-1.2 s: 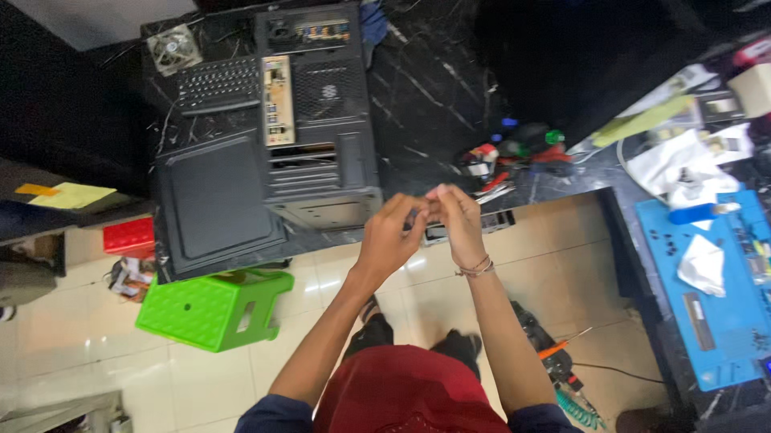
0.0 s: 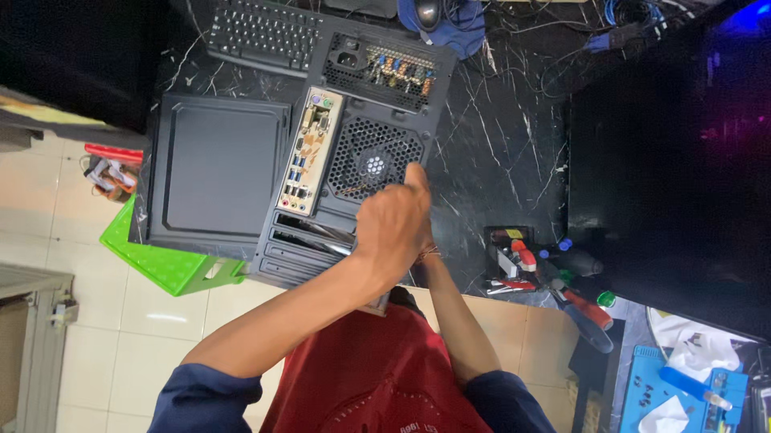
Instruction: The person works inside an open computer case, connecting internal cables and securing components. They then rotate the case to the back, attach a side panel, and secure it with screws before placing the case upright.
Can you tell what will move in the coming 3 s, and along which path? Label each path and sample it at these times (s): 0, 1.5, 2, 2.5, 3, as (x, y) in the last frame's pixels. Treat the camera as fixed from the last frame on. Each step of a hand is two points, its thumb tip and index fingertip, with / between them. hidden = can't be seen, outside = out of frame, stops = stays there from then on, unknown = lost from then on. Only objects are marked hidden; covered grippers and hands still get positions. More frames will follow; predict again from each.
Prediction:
black computer case: (355, 162) (331, 152) (369, 162) (380, 158) (381, 164)
left hand: (405, 195)/(407, 202) (271, 149)/(253, 136) (318, 160)/(303, 158) (321, 163)/(307, 162) (327, 166)/(299, 168)
right hand: (399, 209)/(398, 202) (400, 200)/(446, 194) (438, 200)/(487, 186) (440, 197)/(489, 181) (438, 189)/(490, 172)

